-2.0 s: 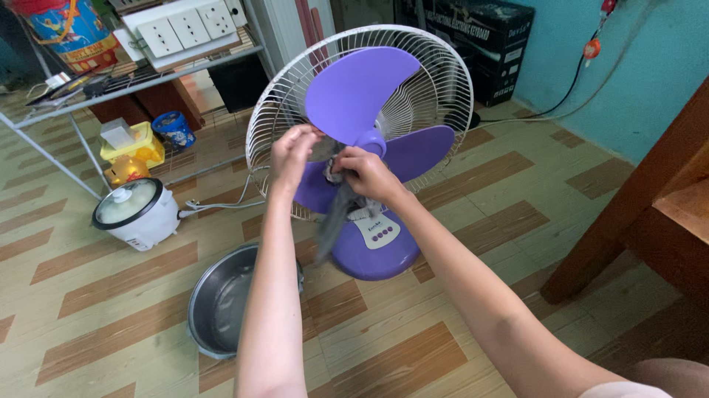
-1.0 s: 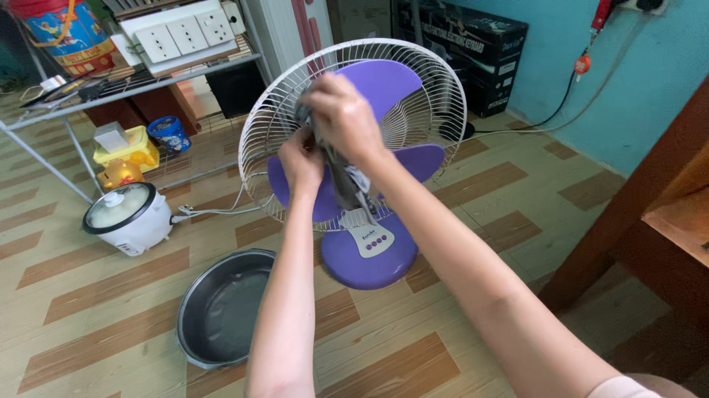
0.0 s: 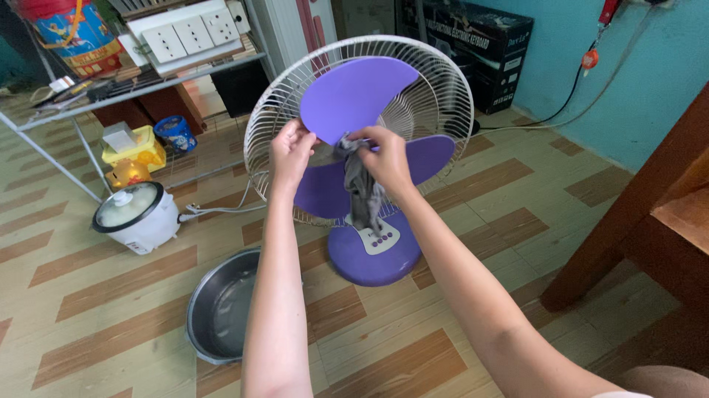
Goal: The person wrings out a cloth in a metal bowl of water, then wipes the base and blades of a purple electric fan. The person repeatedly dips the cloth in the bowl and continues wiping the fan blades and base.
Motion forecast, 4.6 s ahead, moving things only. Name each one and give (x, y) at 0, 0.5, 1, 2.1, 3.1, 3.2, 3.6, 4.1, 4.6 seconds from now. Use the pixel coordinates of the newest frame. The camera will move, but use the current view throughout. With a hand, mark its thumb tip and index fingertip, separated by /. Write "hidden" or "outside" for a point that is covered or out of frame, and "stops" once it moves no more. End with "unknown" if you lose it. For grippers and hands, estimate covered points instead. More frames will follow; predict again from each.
grey cloth: (362, 186) (320, 156) (365, 115) (360, 160) (313, 154) (320, 142) (331, 129) (348, 169) (321, 153)
purple three-blade fan propeller: (361, 144) (367, 149) (369, 144) (367, 141) (372, 148) (372, 150) (371, 149) (369, 140) (371, 157)
left hand: (315, 134)/(318, 126) (306, 128)/(307, 126) (312, 118)/(313, 118) (308, 103)/(299, 87) (285, 136)/(282, 120) (285, 135)/(281, 119) (286, 136)/(284, 122) (283, 141)/(278, 133) (280, 137)/(278, 139)
right hand: (362, 147)/(352, 136) (312, 129)/(292, 95) (384, 81)/(369, 44) (344, 96)/(344, 74) (336, 122)/(315, 92) (340, 117)/(327, 76) (346, 109)/(343, 59) (359, 154)/(349, 129) (323, 159)/(315, 138)

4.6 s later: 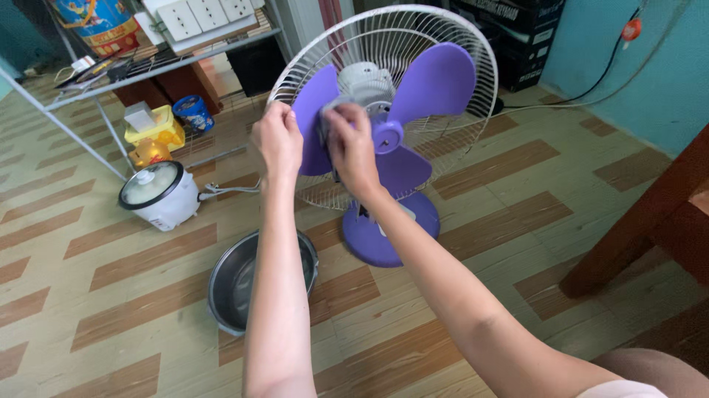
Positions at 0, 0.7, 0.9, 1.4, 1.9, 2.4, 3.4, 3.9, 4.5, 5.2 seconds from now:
grey cloth: (335, 130) (340, 146) (371, 164) (349, 177) (355, 173) (333, 185) (348, 184) (365, 205) (385, 206) (389, 172)
left hand: (293, 114)/(290, 116) (300, 132)/(297, 131) (302, 143)/(297, 134) (301, 146)/(299, 148) (299, 148)/(297, 147) (299, 142)/(296, 143) (300, 142)/(297, 143) (297, 143)/(295, 145) (314, 136)/(309, 113) (351, 131)/(345, 130)
right hand: (337, 137)/(328, 115) (348, 149)/(343, 115) (346, 157)/(339, 120) (320, 167)/(317, 136) (321, 154)/(317, 119) (331, 161)/(331, 132) (352, 158)/(347, 123) (365, 180)/(361, 168) (390, 159)/(384, 157) (377, 109)/(377, 91)

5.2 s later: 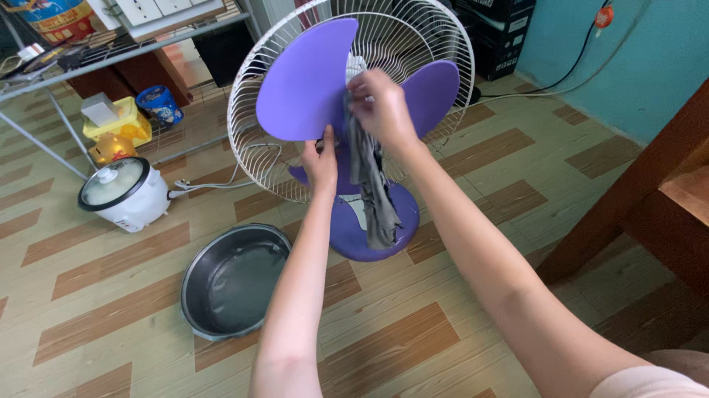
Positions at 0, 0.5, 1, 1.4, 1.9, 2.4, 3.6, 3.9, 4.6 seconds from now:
grey cloth: (369, 171) (366, 174) (387, 164) (379, 180) (389, 173) (381, 183) (399, 172) (391, 189) (393, 190)
left hand: (329, 129)/(322, 127) (331, 127)/(332, 132) (331, 129)/(332, 136) (334, 123)/(335, 129) (333, 124)/(334, 125) (336, 124)/(336, 128) (350, 131)/(340, 140) (347, 135)/(333, 139) (357, 138)/(344, 118)
right hand: (354, 107)/(353, 88) (367, 120)/(367, 115) (370, 100)/(367, 95) (369, 120)/(371, 114) (367, 108)/(365, 103) (383, 122)/(382, 117) (394, 108)/(392, 102) (384, 139)/(381, 128) (386, 132)/(382, 124)

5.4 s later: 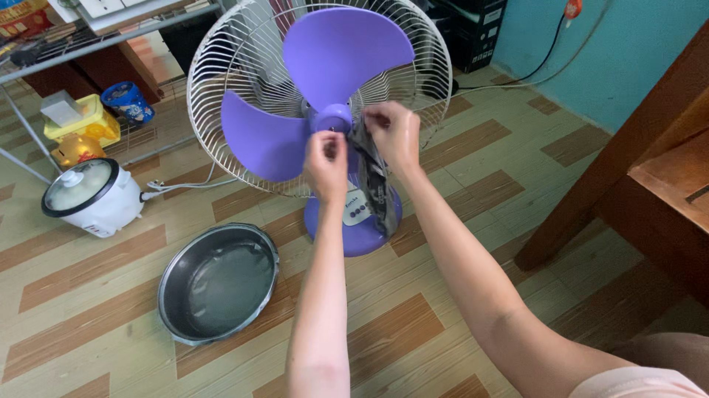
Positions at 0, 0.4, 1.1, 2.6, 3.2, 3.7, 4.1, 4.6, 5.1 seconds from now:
grey cloth: (373, 177) (362, 162) (354, 115) (402, 134) (355, 193) (327, 202) (305, 181) (234, 165) (260, 210)
purple three-blade fan propeller: (331, 124) (327, 125) (327, 125) (317, 135) (325, 130) (325, 130) (320, 118) (312, 131) (302, 135)
left hand: (341, 135)/(336, 136) (359, 157)/(351, 150) (324, 63)/(294, 37) (268, 101)/(237, 87) (251, 174)/(284, 172) (246, 154)/(238, 141) (221, 139)/(205, 118) (176, 142)/(206, 129) (173, 143)/(205, 128)
right hand: (370, 117)/(366, 109) (364, 106)/(362, 103) (356, 46)/(345, 8) (412, 48)/(397, 63) (355, 127)/(351, 130) (319, 137)/(319, 150) (286, 117)/(284, 96) (226, 155)/(206, 129) (272, 192)/(256, 180)

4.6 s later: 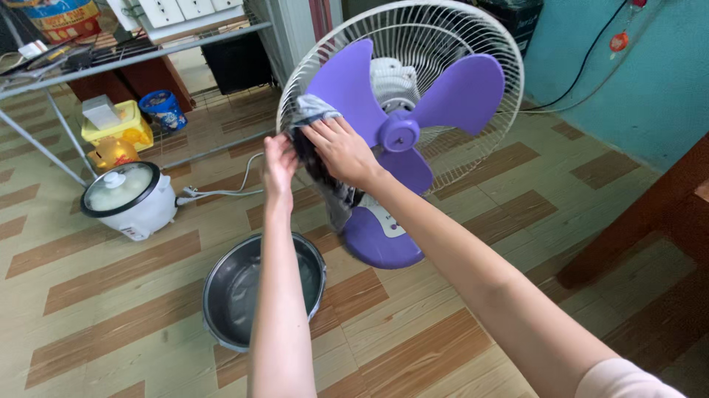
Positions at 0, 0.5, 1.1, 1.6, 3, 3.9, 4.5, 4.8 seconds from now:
grey cloth: (325, 160) (335, 206) (358, 177) (372, 161) (401, 147) (337, 176) (342, 184) (342, 183)
purple three-blade fan propeller: (399, 132) (392, 134) (395, 126) (394, 120) (410, 120) (405, 132) stops
left hand: (267, 138)/(287, 128) (266, 138)/(289, 127) (332, 104)/(322, 91) (338, 101)/(335, 93) (331, 135)/(323, 132) (314, 127)/(311, 108) (315, 132)/(314, 112) (313, 136)/(312, 118)
right hand: (318, 151)/(304, 125) (349, 189)/(334, 178) (364, 151)/(353, 126) (384, 128)/(373, 104) (381, 76)/(410, 44) (336, 142)/(322, 115) (334, 129)/(330, 104) (337, 126)/(332, 102)

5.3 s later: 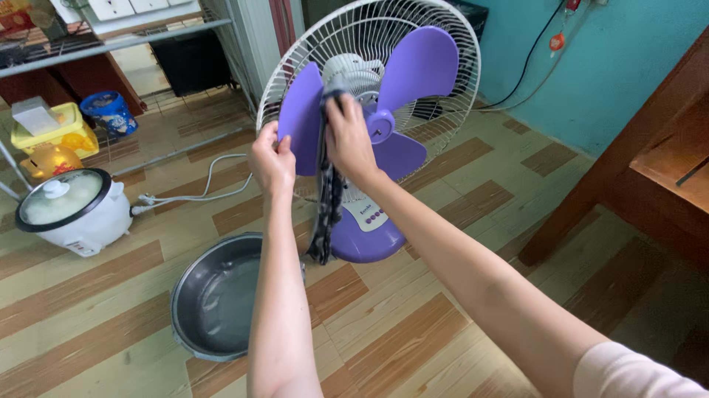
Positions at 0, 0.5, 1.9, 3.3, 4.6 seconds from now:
grey cloth: (327, 177) (319, 159) (335, 162) (350, 203) (332, 222)
purple three-blade fan propeller: (376, 126) (378, 127) (379, 129) (377, 129) (388, 136)
left hand: (288, 137)/(284, 123) (287, 131)/(284, 121) (287, 140)/(283, 128) (289, 141)/(283, 134) (326, 268)/(321, 247)
right hand: (331, 125)/(328, 98) (325, 112)/(317, 88) (340, 75)/(335, 83) (363, 167)/(352, 161) (353, 148)/(336, 157)

